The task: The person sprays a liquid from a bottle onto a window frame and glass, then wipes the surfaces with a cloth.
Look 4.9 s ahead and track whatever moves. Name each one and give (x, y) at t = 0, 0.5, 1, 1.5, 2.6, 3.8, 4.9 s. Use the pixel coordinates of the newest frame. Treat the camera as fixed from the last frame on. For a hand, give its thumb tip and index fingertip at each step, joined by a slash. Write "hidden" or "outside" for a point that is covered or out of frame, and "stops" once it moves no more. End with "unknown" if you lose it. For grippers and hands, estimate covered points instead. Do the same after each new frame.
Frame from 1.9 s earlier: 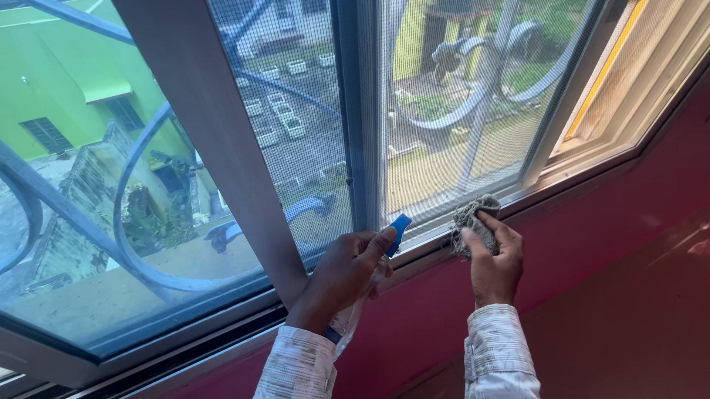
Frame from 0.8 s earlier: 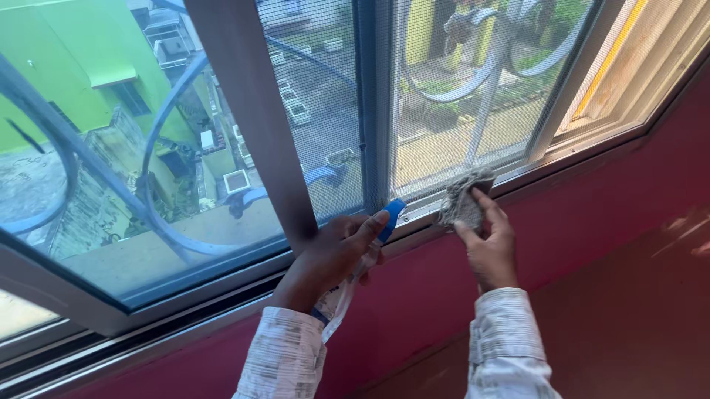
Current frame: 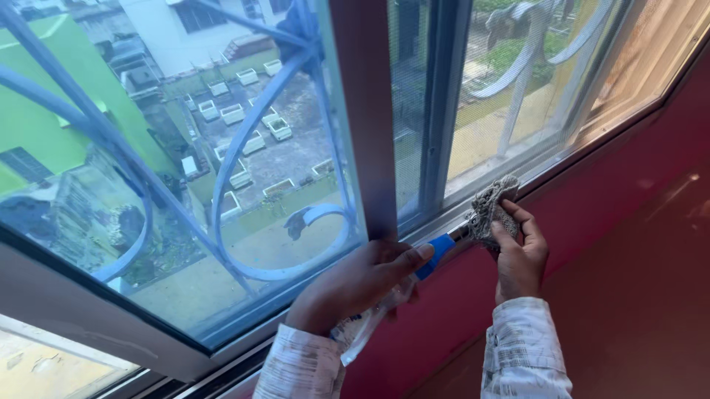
clear spray bottle with blue nozzle: (386, 301) (369, 303) (379, 301) (395, 290) (396, 295) (390, 293) (373, 299)
gray frayed cleaning cloth: (493, 213) (494, 214) (482, 220) (475, 225) (480, 218) (482, 220) (456, 244)
left hand: (426, 247)/(409, 288) (418, 258)/(397, 289) (421, 248)/(405, 263) (440, 235)/(424, 226) (437, 244)/(423, 236) (429, 244)/(419, 237) (418, 253)/(413, 255)
right hand: (496, 222)/(502, 203) (498, 224)/(507, 198) (481, 229)/(488, 208) (471, 241)/(475, 221) (474, 230)/(486, 204) (483, 227)/(492, 206) (455, 247)/(464, 221)

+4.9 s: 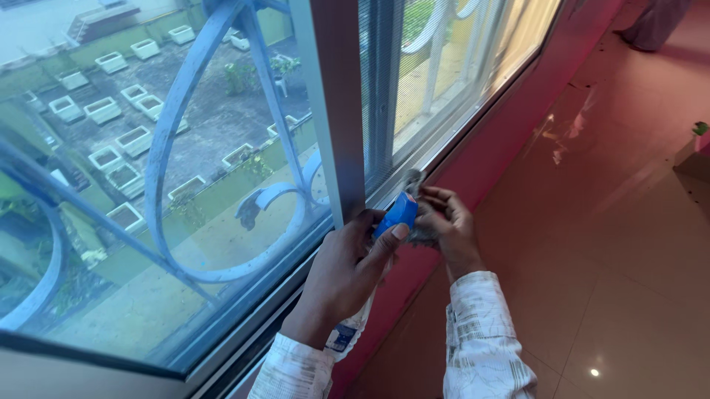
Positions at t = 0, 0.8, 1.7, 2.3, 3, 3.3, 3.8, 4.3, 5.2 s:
clear spray bottle with blue nozzle: (365, 285) (379, 282) (363, 284) (367, 284) (376, 282) (367, 281) (359, 287) (372, 286) (367, 290)
gray frayed cleaning cloth: (419, 211) (440, 183) (416, 214) (440, 190) (432, 190) (415, 210) (431, 202) (433, 179) (419, 211)
right hand: (420, 214)/(422, 187) (439, 193)/(446, 165) (407, 223)/(408, 196) (448, 192)/(446, 169) (433, 191)/(434, 174) (414, 213)/(412, 192) (442, 201)/(444, 182) (441, 173)/(440, 162) (409, 209)/(410, 193)

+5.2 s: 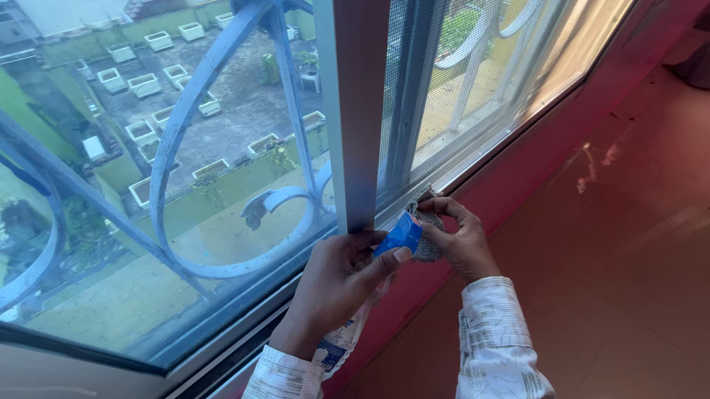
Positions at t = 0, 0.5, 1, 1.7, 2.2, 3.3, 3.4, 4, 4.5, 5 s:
clear spray bottle with blue nozzle: (359, 304) (354, 309) (356, 302) (362, 307) (349, 309) (341, 308) (343, 310) (352, 320) (349, 317) (335, 318)
gray frayed cleaning cloth: (427, 227) (413, 248) (442, 214) (444, 204) (436, 210) (410, 261) (428, 235) (448, 200) (438, 206) (424, 222)
left hand: (405, 255)/(401, 249) (400, 259)/(387, 249) (390, 244)/(389, 254) (389, 247)/(393, 254) (379, 245)/(376, 275) (371, 242)/(379, 263) (374, 242)/(376, 270) (379, 249)/(376, 280) (380, 248)/(378, 268) (364, 247)/(373, 260)
right hand: (417, 224)/(420, 207) (393, 256)/(401, 219) (448, 219)/(456, 191) (442, 207)/(450, 182) (434, 210)/(444, 188) (406, 253)/(400, 225) (437, 234)/(429, 209) (446, 204)/(454, 179) (434, 210)/(443, 187) (422, 224)/(427, 202)

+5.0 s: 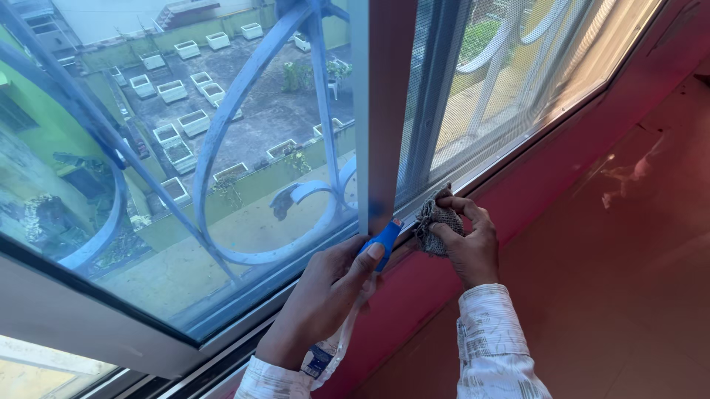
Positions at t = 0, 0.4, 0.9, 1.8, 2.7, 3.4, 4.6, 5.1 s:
clear spray bottle with blue nozzle: (347, 310) (336, 309) (340, 309) (333, 307) (291, 322) (376, 286) hidden hidden
gray frayed cleaning cloth: (437, 224) (416, 238) (449, 218) (419, 237) (412, 251) (452, 209) (459, 179) hidden
left hand: (377, 243)/(386, 257) (368, 241)/(376, 261) (376, 247)/(379, 257) (367, 244)/(377, 255) (320, 252)/(341, 268) (374, 248)/(385, 230) unknown
right hand: (434, 226)/(440, 204) (413, 240)/(419, 215) (451, 219)/(461, 200) (416, 237)/(427, 215) (428, 249)/(434, 231) (454, 209)/(462, 184) (440, 182)/(446, 130) unknown

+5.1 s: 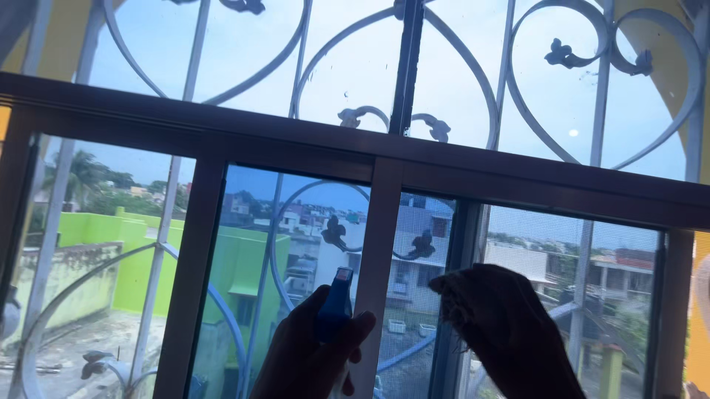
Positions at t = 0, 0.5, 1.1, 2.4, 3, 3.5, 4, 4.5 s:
clear spray bottle with blue nozzle: (332, 349) (373, 290) (368, 248) (358, 261) (370, 258) (381, 265) (380, 264) (383, 257)
gray frayed cleaning cloth: (457, 305) (482, 185) (462, 163) (437, 144) (440, 135) (449, 132) (456, 137) (454, 135)
left hand: (372, 308)/(357, 313) (419, 234)/(406, 249) (425, 202)/(405, 216) (423, 191)/(404, 208) (441, 190)/(420, 206) (450, 190)/(429, 206) (447, 191)/(427, 210) (441, 196)/(426, 209)
right hand: (446, 310)/(448, 277) (486, 208)/(468, 173) (473, 179)/(449, 152) (441, 150)/(430, 133) (439, 152)/(438, 125) (445, 141)/(450, 127) (442, 140)/(452, 134) (447, 138)/(451, 133)

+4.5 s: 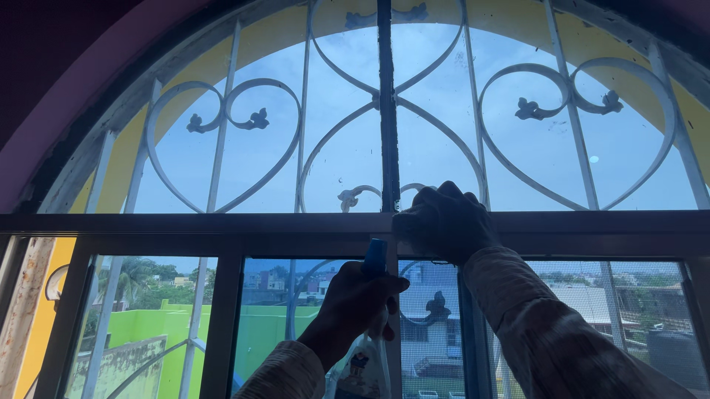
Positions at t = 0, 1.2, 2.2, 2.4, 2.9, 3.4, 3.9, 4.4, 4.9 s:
clear spray bottle with blue nozzle: (366, 341) (365, 340) (346, 377) (345, 389) outside outside outside outside outside
gray frayed cleaning cloth: (413, 226) (413, 226) (409, 235) (408, 234) (403, 240) (407, 266) (408, 288) stops
left hand: (404, 280)/(397, 293) (402, 276)/(393, 284) (388, 303)/(386, 314) (389, 315)/(382, 326) (384, 320)/(381, 335) (381, 313)/(368, 316) (380, 319)/(375, 329) (386, 327)/(383, 353) (383, 340)/(377, 365)
right hand: (407, 230)/(410, 225) (409, 227)/(410, 222) (412, 229)/(413, 222) (407, 238)/(406, 229) (409, 235)/(404, 232) (419, 269)/(399, 265) (410, 292)/(400, 284) (404, 308)/(399, 282) (411, 304)/(402, 282)

